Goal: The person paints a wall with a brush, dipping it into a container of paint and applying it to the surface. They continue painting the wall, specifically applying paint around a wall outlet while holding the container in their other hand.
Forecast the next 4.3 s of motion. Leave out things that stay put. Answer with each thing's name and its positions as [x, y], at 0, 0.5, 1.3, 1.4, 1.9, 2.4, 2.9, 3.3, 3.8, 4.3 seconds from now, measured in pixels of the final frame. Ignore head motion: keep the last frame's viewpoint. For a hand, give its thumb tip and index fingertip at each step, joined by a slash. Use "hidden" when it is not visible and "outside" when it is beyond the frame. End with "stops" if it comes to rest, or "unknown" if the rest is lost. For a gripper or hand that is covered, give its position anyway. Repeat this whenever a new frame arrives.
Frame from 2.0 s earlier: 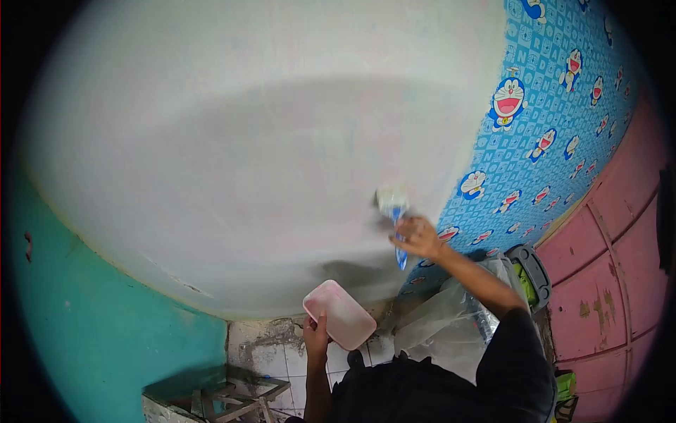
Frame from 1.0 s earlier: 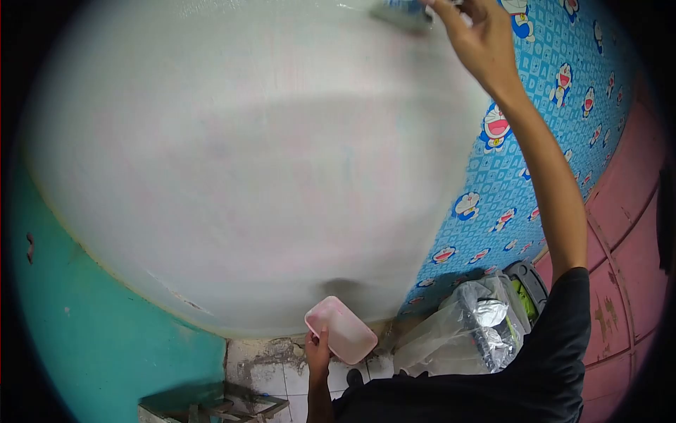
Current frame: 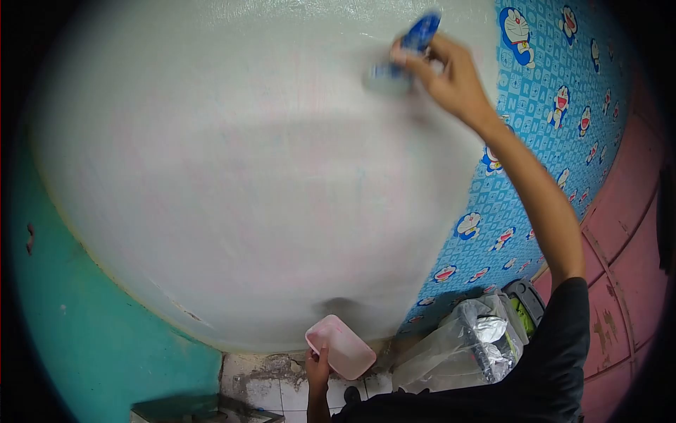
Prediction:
paintbrush with blue handle: [401, 58] [375, 193] [380, 29] [374, 63] [350, 269] outside [326, 267] [337, 26] [340, 258] [341, 239]
pink plastic paint container: [341, 347] [340, 348] [330, 350] [329, 350] [319, 353] [317, 347] [313, 353] [317, 354] [315, 357] [312, 359]
left hand: [324, 346]/[320, 345] [323, 348]/[320, 347] [312, 350]/[310, 348] [310, 350]/[308, 348] [301, 351]/[299, 350] [300, 346]/[299, 344] [297, 353]/[294, 349] [301, 353]/[299, 352] [299, 355]/[298, 354] [296, 356]/[296, 355]
right hand: [401, 60]/[397, 50] [381, 212]/[369, 211] [373, 38]/[364, 31] [384, 71]/[370, 62] [359, 280]/[350, 276] outside [338, 274]/[324, 278] [347, 29]/[332, 19] [342, 274]/[334, 279] [353, 241]/[341, 236]

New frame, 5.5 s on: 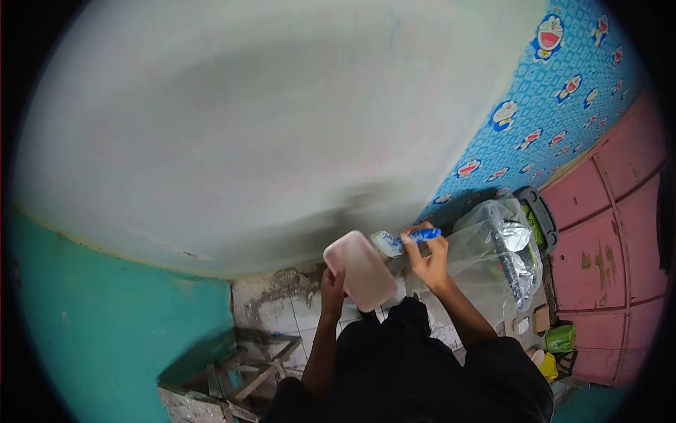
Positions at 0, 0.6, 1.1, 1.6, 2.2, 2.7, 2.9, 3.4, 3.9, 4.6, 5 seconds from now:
paintbrush with blue handle: [404, 240] [380, 245] [372, 249] [404, 241] [432, 204] [412, 237] [418, 229] [470, 171] [444, 196] [420, 220] [461, 171]
pink plastic paint container: [361, 271] [374, 264] [371, 265] [367, 261] [361, 265] [358, 274] [361, 275] [369, 259] [365, 266] [360, 274] [354, 271]
left hand: [341, 268]/[341, 264] [356, 256]/[356, 253] [356, 258]/[355, 254] [342, 257]/[347, 255] [343, 256]/[347, 257] [340, 266]/[344, 267] [345, 267]/[347, 268] [352, 252]/[356, 253] [348, 259]/[353, 259] [345, 267]/[344, 268] [337, 266]/[336, 266]
right hand: [406, 238]/[407, 235] [380, 248]/[384, 244] [375, 252]/[376, 244] [420, 243]/[418, 242] [437, 213]/[436, 211] [416, 238]/[417, 238] [421, 227]/[422, 228] [475, 176]/[476, 179] [449, 204]/[448, 202] [421, 217]/[421, 221] [469, 179]/[470, 183]

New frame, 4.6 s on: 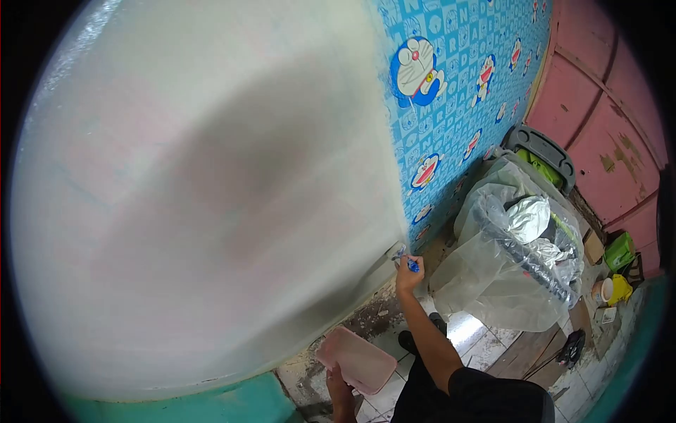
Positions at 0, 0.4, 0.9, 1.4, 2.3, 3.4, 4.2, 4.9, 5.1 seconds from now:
paintbrush with blue handle: [405, 259] [391, 222] [400, 255] [398, 272] [386, 268] [307, 276] [383, 294] [315, 402] outside
pink plastic paint container: [357, 360] [343, 367] [357, 365] [364, 381] [346, 389] [311, 408] [328, 404] [317, 422] outside
left hand: [334, 365]/[338, 359] [319, 373]/[324, 366] [335, 371]/[346, 363] [342, 384]/[352, 376] [324, 393]/[333, 383] [285, 414]/[296, 401] [304, 407]/[314, 400] outside/[299, 411] outside/[300, 419]
right hand: [403, 255]/[406, 259] [410, 230]/[415, 233] [408, 261]/[407, 256] [398, 271]/[400, 271] [394, 273]/[394, 268] [332, 297]/[334, 284] [385, 293]/[387, 292] [322, 403]/[327, 396] outside

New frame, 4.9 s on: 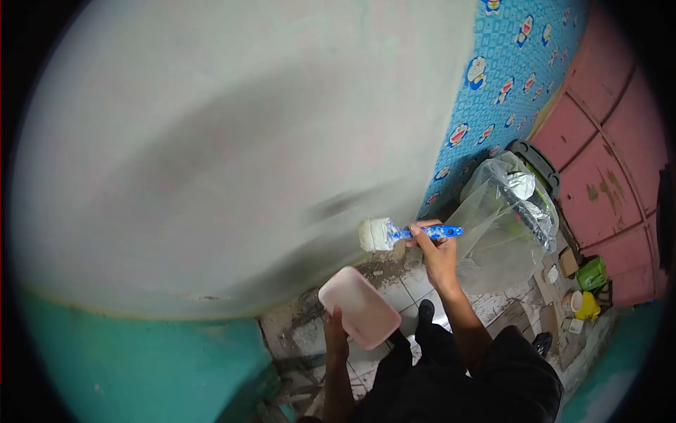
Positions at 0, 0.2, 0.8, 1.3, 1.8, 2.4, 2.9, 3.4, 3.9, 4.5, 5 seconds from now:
paintbrush with blue handle: [405, 233] [405, 278] [397, 300] [392, 309] [397, 312] [408, 254] [399, 223] [394, 218] [396, 242] [396, 203] [402, 182]
pink plastic paint container: [360, 308] [371, 311] [390, 322] [395, 333] [382, 329] [374, 288] [357, 284] [348, 308] [352, 315] [353, 312] [354, 309]
left hand: [337, 307]/[341, 300] [344, 306]/[351, 296] [364, 316]/[367, 305] [369, 326]/[366, 314] [355, 326]/[360, 317] [348, 287]/[359, 282] [335, 283]/[344, 279] [328, 306]/[337, 303] [337, 309]/[342, 310] stops
right hand: [414, 228]/[414, 227] [408, 273]/[409, 270] [393, 301]/[398, 295] [388, 311]/[389, 301] [401, 308]/[402, 303] [421, 258]/[417, 255] [407, 230]/[404, 228] [400, 224]/[398, 222] [399, 242]/[399, 242] [400, 204]/[401, 206] [411, 189]/[410, 186]

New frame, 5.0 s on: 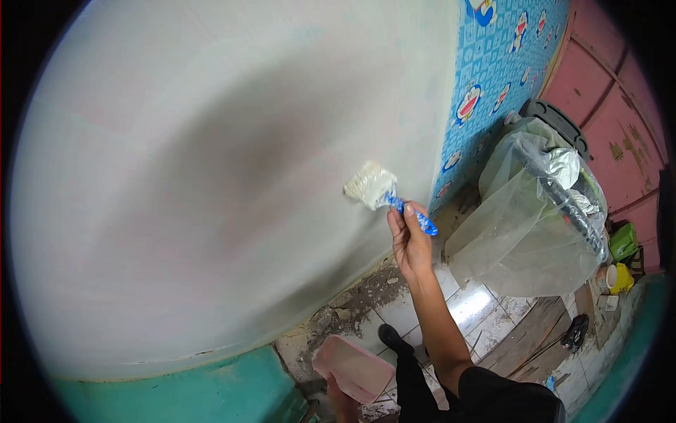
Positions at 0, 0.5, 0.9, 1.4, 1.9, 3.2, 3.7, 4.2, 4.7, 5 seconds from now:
paintbrush with blue handle: [392, 200] [411, 243] [409, 235] [400, 197] [398, 253] [380, 230] [398, 262] [358, 246] [346, 213] [375, 256]
pink plastic paint container: [354, 369] [361, 361] [359, 360] [352, 362] hidden [340, 372] [343, 368] [316, 375] [293, 383] [292, 381]
left hand: [328, 375]/[338, 363] [339, 362]/[345, 357] [336, 361]/[340, 358] [329, 366]/[339, 356] unknown
right hand: [408, 210]/[406, 204] [417, 246]/[417, 243] [412, 234]/[413, 234] [420, 209]/[417, 204] [404, 257]/[404, 255] [391, 238]/[390, 233] [400, 261]/[401, 260] [361, 246]/[367, 244] [363, 233]/[363, 219] [382, 264]/[383, 258]

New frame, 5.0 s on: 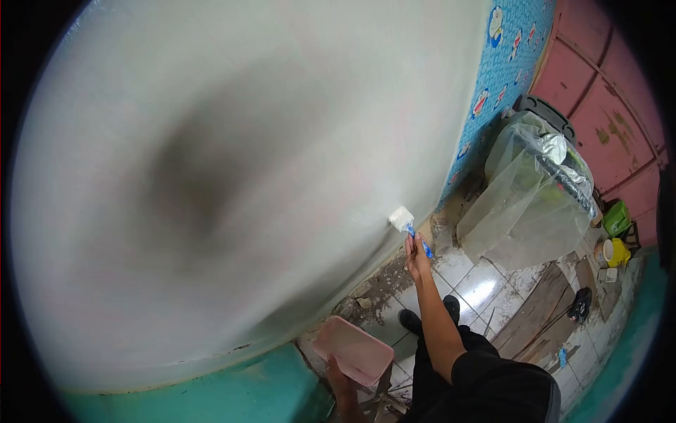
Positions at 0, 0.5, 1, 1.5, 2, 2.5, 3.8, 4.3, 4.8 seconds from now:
paintbrush with blue handle: [411, 231] [414, 224] [420, 199] [415, 240] [423, 195] [414, 243] [428, 327] [433, 306] [463, 322]
pink plastic paint container: [354, 350] [350, 350] [345, 342] [345, 347] [342, 344] [348, 348] [413, 337] [434, 326] [423, 305]
left hand: [328, 356]/[336, 346] [324, 356]/[331, 345] [316, 348]/[327, 338] [319, 351]/[328, 343] [316, 348]/[323, 339] [323, 352]/[331, 345] [378, 333]/[386, 319] [399, 326]/[399, 308] [385, 313]/[402, 301]
right hand: [418, 236]/[417, 233] [414, 221]/[416, 220] [432, 210]/[429, 204] [419, 238]/[420, 238] [439, 204]/[436, 200] [419, 244]/[420, 243] [425, 329]/[429, 316] [433, 308]/[433, 294] [485, 331]/[475, 333]

